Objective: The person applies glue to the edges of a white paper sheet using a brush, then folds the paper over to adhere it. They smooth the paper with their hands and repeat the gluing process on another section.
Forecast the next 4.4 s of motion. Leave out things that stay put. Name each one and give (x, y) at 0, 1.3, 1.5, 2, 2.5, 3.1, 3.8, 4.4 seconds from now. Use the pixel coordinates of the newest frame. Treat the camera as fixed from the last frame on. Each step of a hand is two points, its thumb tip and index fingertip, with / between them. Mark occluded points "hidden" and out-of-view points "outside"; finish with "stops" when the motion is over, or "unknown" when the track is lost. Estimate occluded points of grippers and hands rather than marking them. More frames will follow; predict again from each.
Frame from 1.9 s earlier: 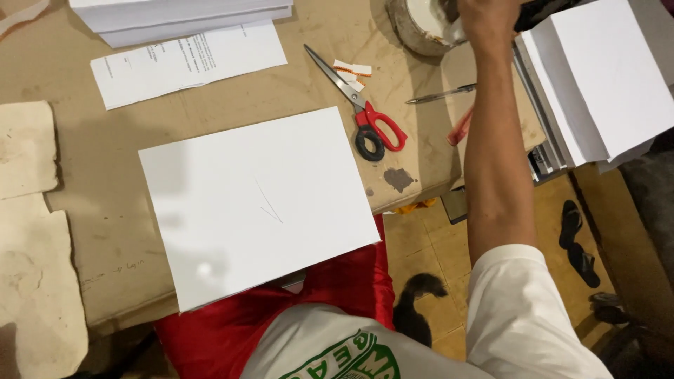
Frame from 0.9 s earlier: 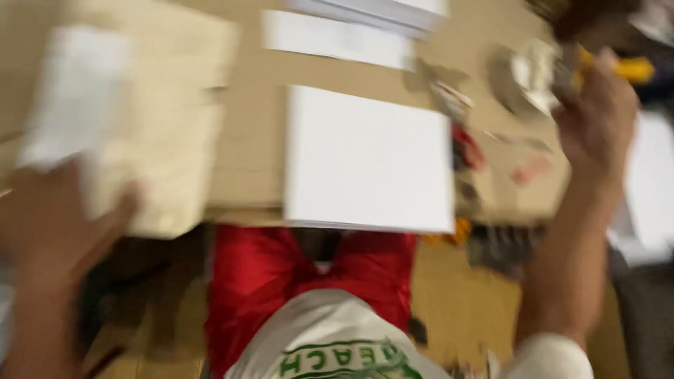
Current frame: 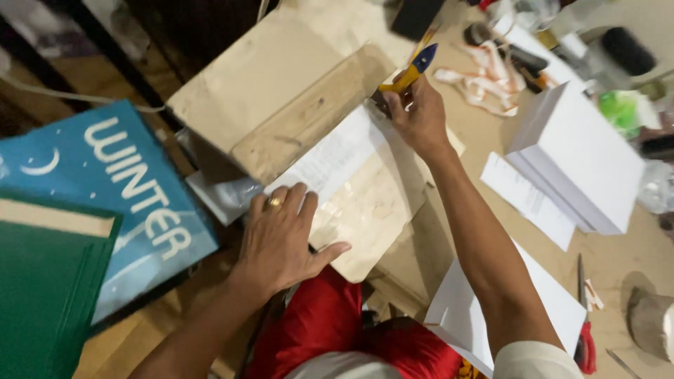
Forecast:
yellow-handled glue brush: (403, 79) (355, 139) (351, 141) (307, 195) (299, 226) (302, 188) (295, 189) (277, 297)
white printed paper strip: (329, 160) (318, 175) (318, 175) (335, 155) (332, 160) (334, 150) (333, 152) (332, 161)
left hand: (343, 247)/(311, 196) (314, 144)/(320, 135) (356, 107)/(364, 91) (354, 107)/(360, 99) (346, 113)/(352, 108) (350, 124)/(350, 99) (351, 125)/(345, 111) (351, 121)/(356, 100)
right hand: (390, 92)/(399, 82) (335, 152)/(339, 141) (336, 152)/(336, 150) (293, 209)/(287, 211) (291, 235)/(289, 241) (291, 230)/(296, 214) (285, 194)/(278, 188) (274, 314)/(260, 315)

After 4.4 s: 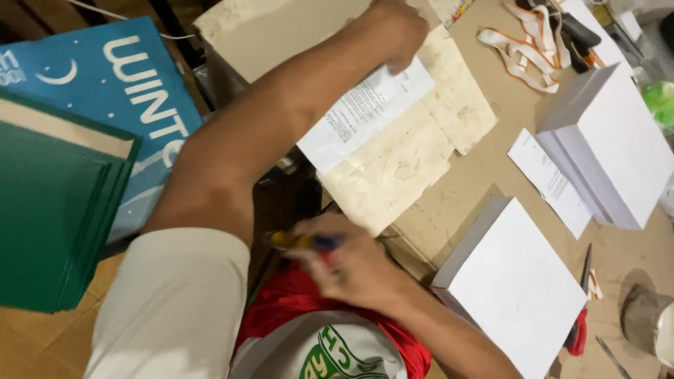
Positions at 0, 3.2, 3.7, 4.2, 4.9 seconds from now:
yellow-handled glue brush: (300, 241) (638, 369) stops
white printed paper strip: (365, 114) hidden outside (461, 352) (479, 327)
right hand: (303, 251)/(288, 252) (547, 365)/(543, 336) outside/(501, 363) outside (510, 368)/(502, 365)

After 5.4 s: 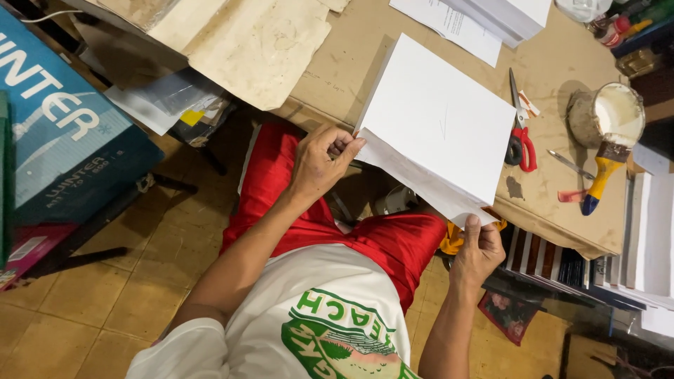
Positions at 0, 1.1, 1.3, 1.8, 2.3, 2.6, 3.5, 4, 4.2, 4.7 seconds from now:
white printed paper strip: (423, 181) (410, 175) (414, 171) (413, 171) (409, 172) (413, 171) (413, 161) (411, 164) (405, 157) (411, 160)
left hand: (362, 142)/(349, 146) (351, 139)/(343, 142) (348, 137)/(339, 141) (351, 136)/(339, 140) (346, 139)/(338, 143) (353, 137)/(335, 124) (376, 142)/(386, 108) (369, 153)/(387, 110) (362, 153)/(383, 104) (367, 143)/(383, 106)
right hand: (474, 218)/(472, 219) (472, 215)/(470, 214) (477, 208)/(477, 211) (479, 206)/(476, 212) (475, 206)/(475, 210) (471, 202)/(485, 216) (448, 182)/(459, 165) (377, 161)/(399, 126) (411, 172)/(431, 148) (422, 186)/(451, 153)

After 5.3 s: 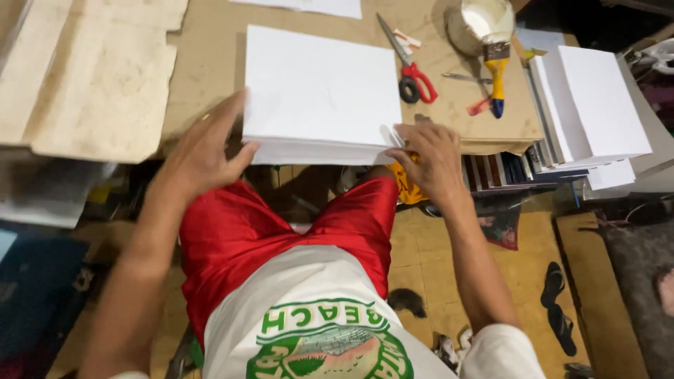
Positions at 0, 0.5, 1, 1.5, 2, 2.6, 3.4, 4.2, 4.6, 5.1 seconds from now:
white printed paper strip: (321, 151) (328, 153) (328, 151) (329, 151) (337, 157) (330, 154) (313, 157) (330, 152) (321, 152) (324, 156)
left hand: (250, 148)/(248, 97) (287, 166)/(292, 162) (275, 166)/(282, 158) (273, 158)/(282, 146) (304, 159)/(311, 146) (286, 143)/(299, 129) (258, 150)/(265, 121) (256, 160)/(263, 113) (254, 159)/(263, 115) (254, 152)/(264, 114)
right hand: (389, 154)/(396, 134) (379, 170)/(374, 162) (379, 166)/(378, 158) (375, 165)/(380, 152) (369, 165)/(373, 153) (392, 152)/(386, 147) (351, 151)/(341, 152) (276, 156)/(282, 128) (388, 158)/(388, 133) (393, 155)/(390, 134)

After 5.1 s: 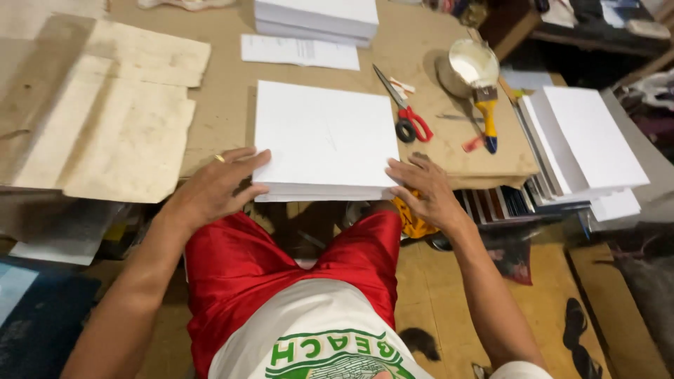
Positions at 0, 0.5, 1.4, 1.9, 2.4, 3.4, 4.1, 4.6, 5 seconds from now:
white printed paper strip: (324, 191) (321, 192) (257, 181) (223, 183) (298, 187) (316, 157) (317, 151) (321, 157) (314, 153)
thick white paper stack: (326, 137) (321, 136) (312, 157) (370, 107) (391, 98) (314, 109) stops
left hand: (260, 188)/(270, 154) (282, 205)/(261, 142) (325, 211)/(350, 204) (265, 94)/(290, 54) (230, 111)/outside (250, 152)/(242, 113) (256, 149)/(250, 129) (333, 196)/(336, 158) (336, 188)/(341, 148)
right hand: (390, 189)/(386, 170) (398, 156)/(399, 150) (379, 204)/(364, 202) (298, 229)/(287, 220) (445, 197)/(453, 178) (380, 167)/(397, 138) (373, 147)/(390, 133) (384, 150)/(399, 137) (381, 166)/(381, 153)

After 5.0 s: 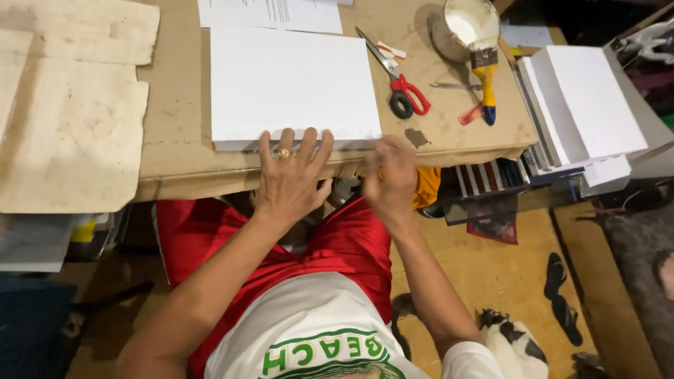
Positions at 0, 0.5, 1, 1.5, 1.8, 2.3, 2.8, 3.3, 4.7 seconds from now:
white printed paper strip: (297, 142) (304, 144) (302, 143) (295, 148) (299, 146) (292, 145) (282, 144) (277, 142) (310, 147)
left hand: (325, 179)/(327, 136) (297, 186)/(283, 137) (288, 189)/(259, 131) (302, 184)/(271, 131) (296, 187)/(261, 126) (219, 148)/(221, 129) (214, 165)/(222, 129) (229, 154)/(220, 127) (214, 149)/(216, 131)
right hand: (373, 151)/(371, 138) (344, 158)/(351, 132) (340, 156)/(349, 131) (299, 169)/(298, 139) (355, 154)/(354, 127) (364, 145)/(368, 126) (293, 156)/(300, 126) (294, 149)/(300, 129) (246, 152)/(249, 139)

